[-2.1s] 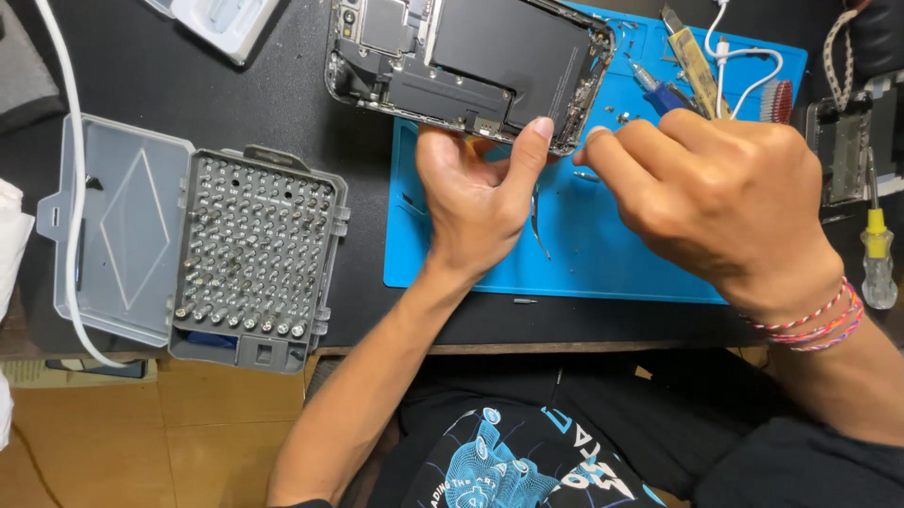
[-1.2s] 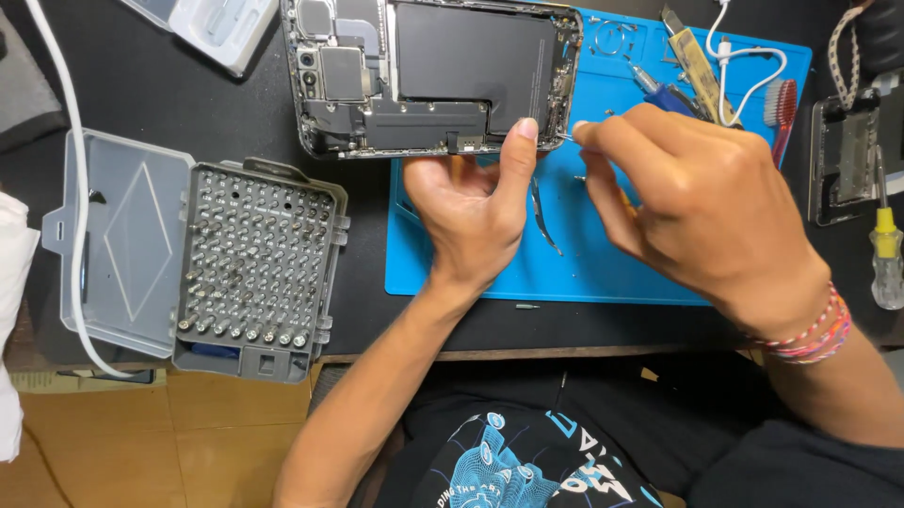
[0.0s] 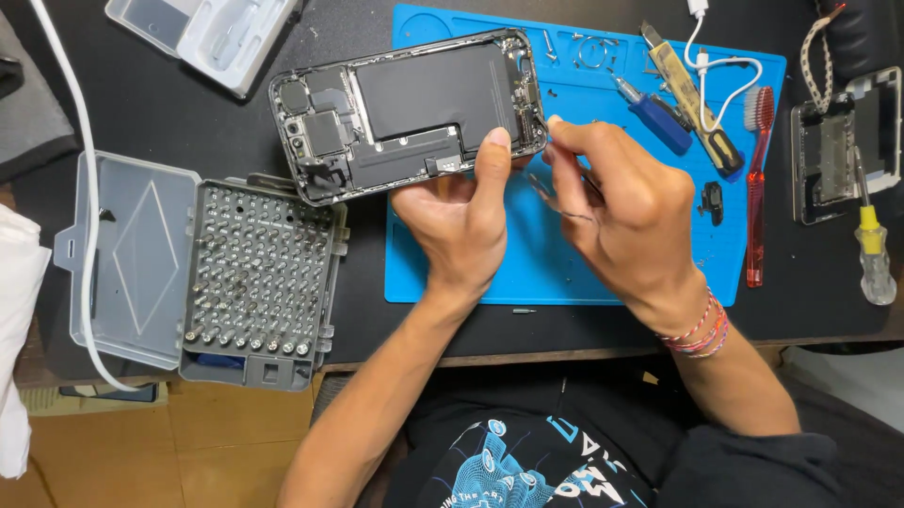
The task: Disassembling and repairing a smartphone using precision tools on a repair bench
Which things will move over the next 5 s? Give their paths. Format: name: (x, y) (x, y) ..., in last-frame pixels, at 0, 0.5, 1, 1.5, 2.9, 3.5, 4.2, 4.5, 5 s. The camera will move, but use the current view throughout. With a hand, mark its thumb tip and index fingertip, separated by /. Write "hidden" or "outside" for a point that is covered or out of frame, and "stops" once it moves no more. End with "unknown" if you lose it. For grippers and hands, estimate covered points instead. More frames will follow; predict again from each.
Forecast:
opened smartphone chassis: (410, 116) (445, 93) (491, 89) (482, 86) (490, 84) (510, 85) (511, 85) (498, 86) (490, 81)
metal tweezers: (582, 174) (584, 136) (606, 157) (599, 152) (606, 153) (652, 173) (611, 169) (610, 157) (613, 154)
left hand: (499, 137)/(471, 126) (524, 136)/(514, 136) (537, 146)/(529, 145) (527, 141)/(521, 129) (541, 144)/(529, 140) (530, 141)/(548, 124) (531, 150)/(535, 122) (542, 150)/(531, 124) (545, 148)/(528, 166)
right hand: (558, 150)/(556, 133) (629, 134)/(596, 132) (646, 152)/(628, 163) (627, 155)/(624, 161) (630, 155)/(621, 164) (641, 162)/(627, 165) (629, 168)/(624, 161) (634, 158)/(625, 158) (636, 153)/(634, 164)

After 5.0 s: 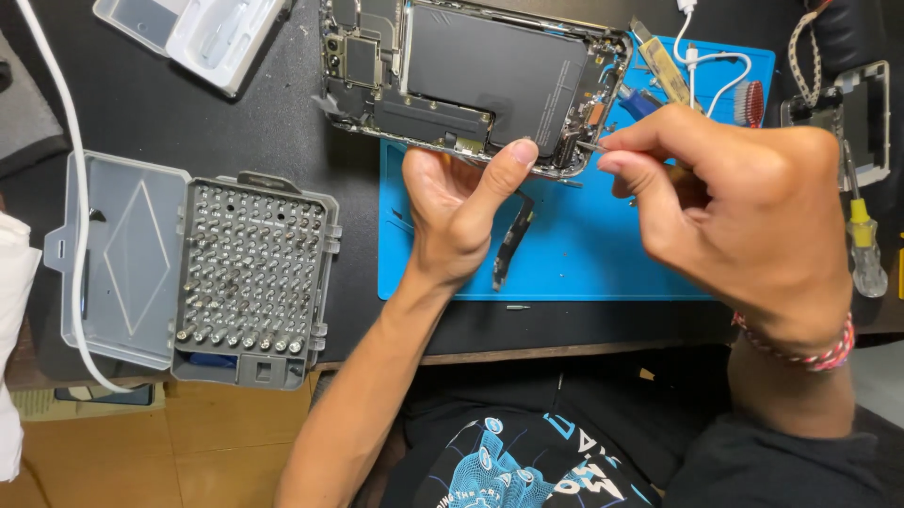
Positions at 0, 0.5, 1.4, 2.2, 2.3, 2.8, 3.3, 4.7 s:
opened smartphone chassis: (473, 78) (488, 80) (485, 86) (475, 82) (476, 80) (474, 78) (508, 84) (673, 58)
metal tweezers: (599, 150) (612, 159) (605, 174) (595, 153) (597, 153) (681, 82) (660, 99) (724, 112)
left hand: (530, 143)/(513, 162) (535, 148)/(524, 131) (528, 161)/(524, 103) (525, 146)/(517, 110) (529, 146)/(512, 105) (527, 138)/(524, 113) (572, 166)/(527, 99) (592, 213)/(553, 85)
right hand: (621, 148)/(620, 159) (628, 153)/(623, 167) (623, 172)/(627, 184) (614, 147)/(617, 161) (612, 149)/(614, 162) (627, 86)/(626, 74) (607, 113)/(615, 99) (667, 125)/(669, 65)

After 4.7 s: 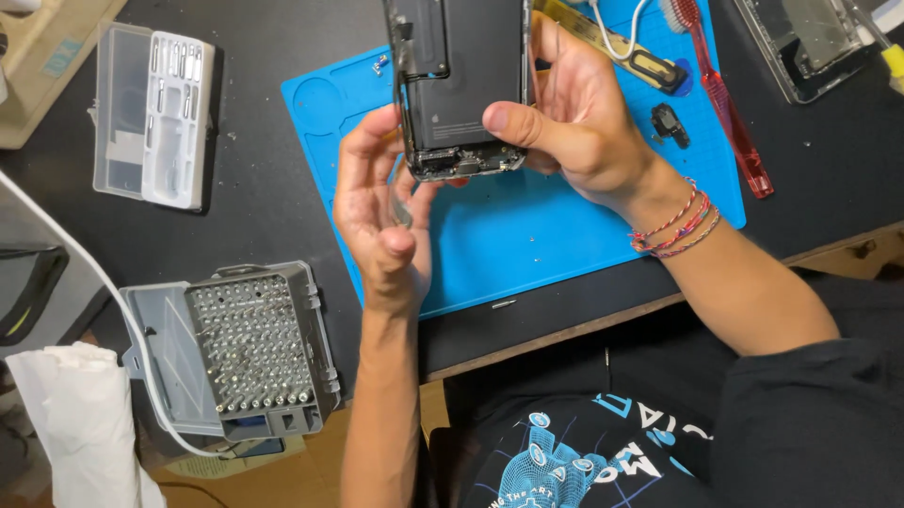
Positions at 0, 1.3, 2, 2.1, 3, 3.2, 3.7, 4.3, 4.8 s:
opened smartphone chassis: (459, 49) (443, 74) (462, 59) (461, 58) (453, 68) stops
metal tweezers: (548, 71) (525, 82) (547, 52) (550, 48) (538, 80) (538, 82) (537, 77) (537, 80) (532, 82)
left hand: (407, 237)/(391, 111) (418, 174)/(405, 176) (472, 179)/(380, 136) (478, 181)/(383, 136) (482, 179)/(369, 131) (473, 178)/(367, 134) (473, 175)/(366, 136) (411, 165)/(357, 146) (398, 161)/(351, 151)
right hand: (488, 112)/(479, 49) (461, 145)/(452, 86) (469, 109)/(468, 59) (469, 108)/(468, 60) (459, 131)/(467, 84) stops

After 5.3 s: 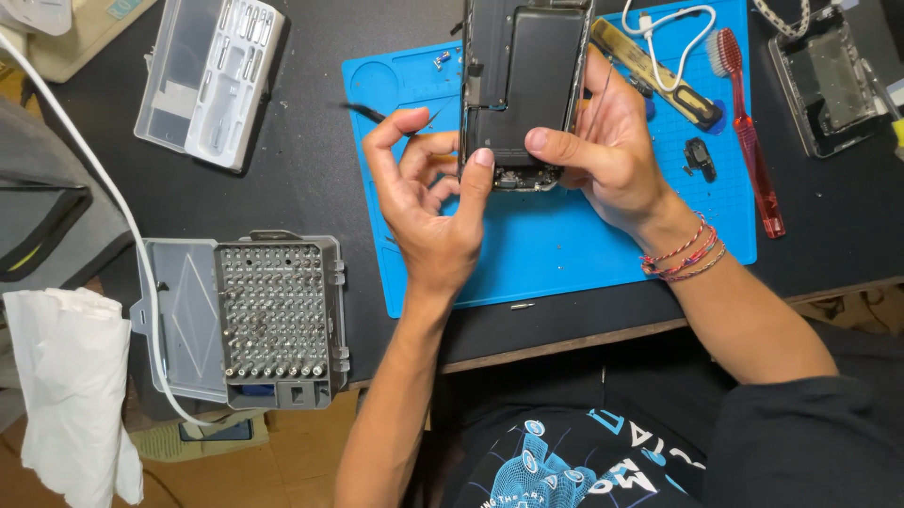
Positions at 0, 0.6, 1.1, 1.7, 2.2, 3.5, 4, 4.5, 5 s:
opened smartphone chassis: (525, 68) (508, 66) (470, 106) (528, 85) (509, 55) (425, 153) (439, 165) (471, 178) (474, 178)
metal tweezers: (602, 96) (589, 95) (618, 61) (700, 23) hidden (556, 147) (561, 143) (571, 143) (568, 128)
left hand: (483, 151)/(426, 123) (461, 158)/(431, 108) (384, 162)/(397, 147) (475, 173)/(554, 149) (373, 181)/(338, 176) (437, 164)/(425, 162) (431, 160)/(426, 161) (464, 175)/(461, 140) (468, 177)/(458, 128)
right hand: (530, 134)/(528, 50) (545, 125)/(527, 91) (621, 70)/(582, 26) (617, 76)/(599, 35) (607, 87)/(616, 39) (512, 135)/(502, 114) (510, 129)/(506, 110) (532, 113)/(528, 112) (537, 104)/(533, 103)

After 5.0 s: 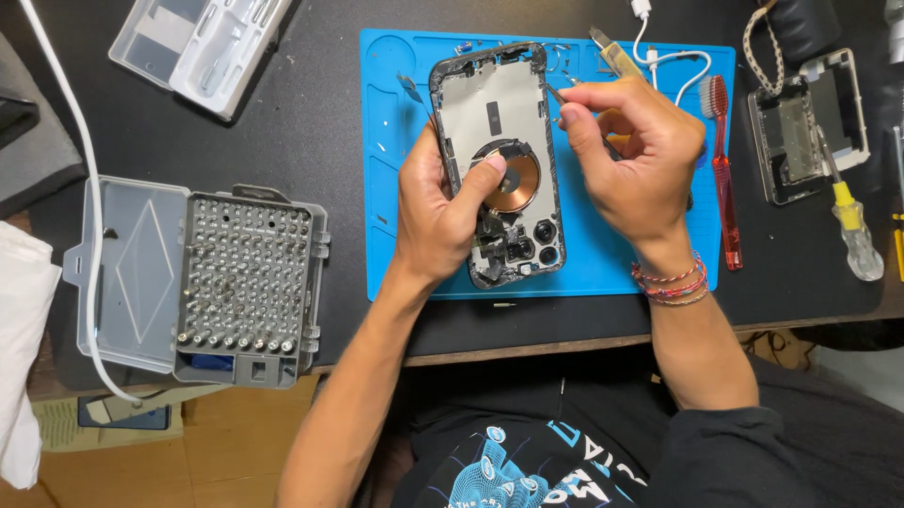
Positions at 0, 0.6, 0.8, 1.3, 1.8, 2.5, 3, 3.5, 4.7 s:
opened smartphone chassis: (499, 161) (498, 171) (500, 172) (490, 162) (460, 129) (455, 125) (448, 126) (445, 129) (452, 133)
metal tweezers: (596, 127) (600, 131) (597, 133) (583, 139) (580, 141) (568, 148) (531, 129) (564, 138) (561, 156)
left hand: (495, 157)/(490, 109) (497, 159)/(494, 105) (498, 162)/(497, 112) (486, 150)/(481, 103) (457, 134)/(442, 113) (467, 135)/(444, 122) (461, 137)/(441, 123) (449, 135)/(426, 115) (466, 145)/(439, 123)
right hand: (572, 99)/(567, 98) (567, 103)/(567, 99) (564, 108)/(563, 100) (557, 111)/(559, 106) (544, 129)/(542, 121) (534, 121)/(542, 125) (534, 123)/(536, 131) (538, 121)/(545, 121) (527, 129)/(534, 132)

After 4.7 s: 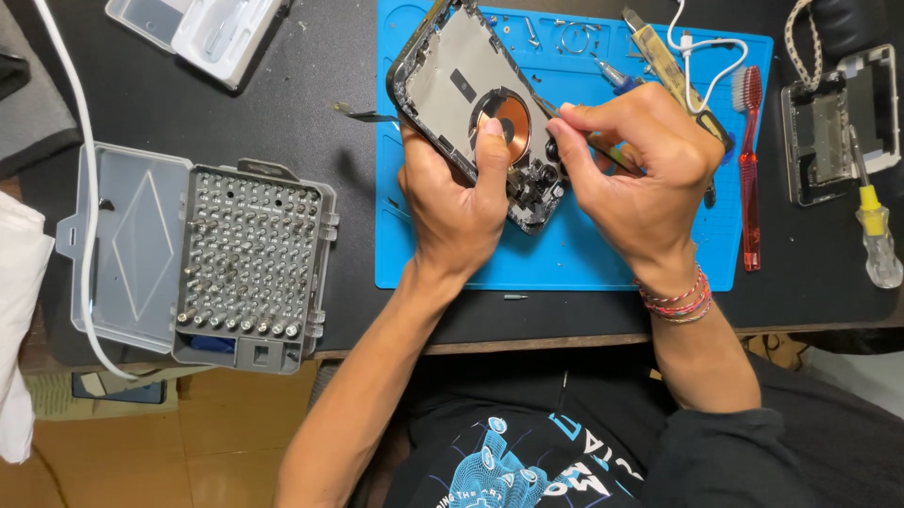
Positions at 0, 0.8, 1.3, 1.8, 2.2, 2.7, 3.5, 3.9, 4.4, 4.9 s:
opened smartphone chassis: (477, 113) (477, 113) (487, 119) (473, 116) (478, 117) (474, 117) (525, 132) (526, 133) (535, 139) (507, 134)
metal tweezers: (593, 144) (592, 141) (597, 140) (595, 143) (598, 145) (591, 147) (612, 115) (611, 118) (588, 104) (609, 103)
left hand: (493, 127)/(463, 101) (491, 128)/(462, 106) (503, 135)/(475, 113) (492, 130)/(466, 110) (496, 132)/(481, 115) (490, 134)/(473, 113) (532, 156)/(499, 115) (534, 157)/(495, 110) (540, 161)/(503, 116) (500, 139)/(475, 89)
right hand: (558, 112)/(567, 117) (553, 113)/(563, 116) (559, 107)/(566, 112) (559, 116)/(570, 119) (559, 112)/(570, 119) (551, 116)/(557, 113) (572, 94)/(578, 86) (577, 94)/(577, 89) (592, 101)/(596, 95) (612, 98)/(608, 95)

